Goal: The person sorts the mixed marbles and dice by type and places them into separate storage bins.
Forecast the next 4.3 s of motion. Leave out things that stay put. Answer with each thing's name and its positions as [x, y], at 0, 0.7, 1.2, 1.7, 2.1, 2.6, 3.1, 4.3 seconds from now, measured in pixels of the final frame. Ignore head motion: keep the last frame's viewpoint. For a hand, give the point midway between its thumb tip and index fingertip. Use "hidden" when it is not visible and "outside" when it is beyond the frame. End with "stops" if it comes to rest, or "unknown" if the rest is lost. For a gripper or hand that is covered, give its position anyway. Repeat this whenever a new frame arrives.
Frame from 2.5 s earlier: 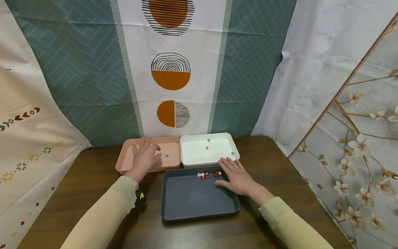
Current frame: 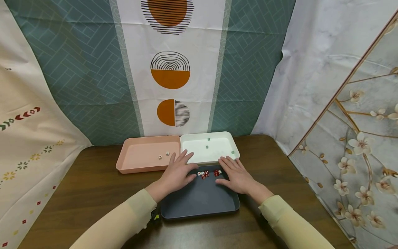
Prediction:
white die: [200, 174] [200, 174] [200, 174] [199, 174] [197, 177] [193, 180] [190, 176] [174, 161]
left hand: [195, 173] [197, 176] [197, 178] [197, 179] [196, 180] [192, 182] [189, 180] [172, 164]

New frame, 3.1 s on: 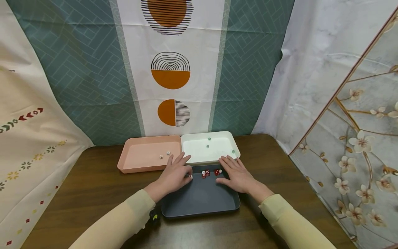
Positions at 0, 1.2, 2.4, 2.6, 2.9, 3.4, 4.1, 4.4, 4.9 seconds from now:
white die: [191, 176] [175, 160] [161, 153] [159, 153] [157, 151] [155, 151] [158, 159] stops
left hand: [189, 179] [173, 163] [158, 156] [157, 155] [155, 154] [153, 153] [155, 152] [161, 151] [175, 154]

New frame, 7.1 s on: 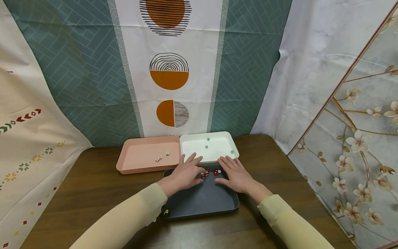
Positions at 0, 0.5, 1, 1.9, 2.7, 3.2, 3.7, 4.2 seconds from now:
red die: [203, 177] [203, 177] [201, 179] [200, 179] [198, 173] [192, 165] [180, 158] [169, 157]
left hand: [202, 178] [202, 179] [199, 181] [197, 182] [196, 175] [190, 167] [178, 161] [166, 159]

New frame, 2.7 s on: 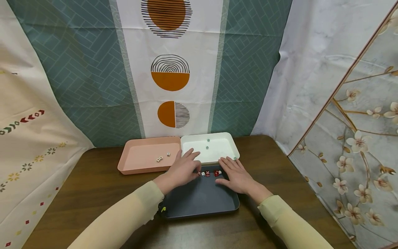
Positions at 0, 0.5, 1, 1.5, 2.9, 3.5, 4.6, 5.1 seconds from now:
red die: [199, 174] [193, 166] [181, 159] [170, 157] [154, 157] [151, 154] [155, 164] [155, 164]
left hand: [196, 176] [190, 167] [178, 161] [166, 159] [151, 158] [146, 155] [153, 151] [167, 152]

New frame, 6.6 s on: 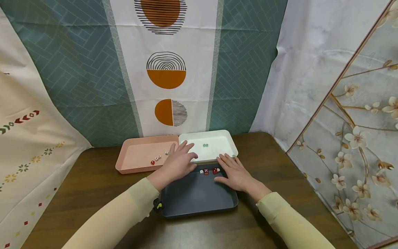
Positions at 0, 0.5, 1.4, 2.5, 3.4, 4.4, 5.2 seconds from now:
white die: [201, 172] [201, 172] [202, 171] [201, 174] [201, 175] [197, 167] [182, 159]
left hand: [195, 163] [200, 170] [200, 173] [199, 176] [198, 177] [195, 169] [183, 163]

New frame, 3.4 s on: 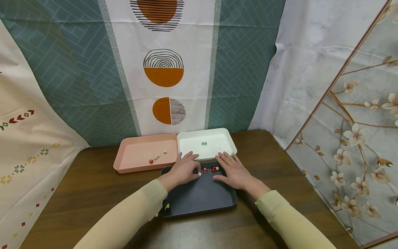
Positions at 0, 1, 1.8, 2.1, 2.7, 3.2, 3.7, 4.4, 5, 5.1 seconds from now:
white die: [200, 174] [196, 166] [180, 158] [178, 157] [170, 154] [165, 151] [159, 150] [155, 151] [150, 152] [149, 152]
left hand: [197, 176] [194, 168] [181, 162] [176, 160] [167, 156] [161, 154] [156, 153] [152, 153] [147, 154] [146, 155]

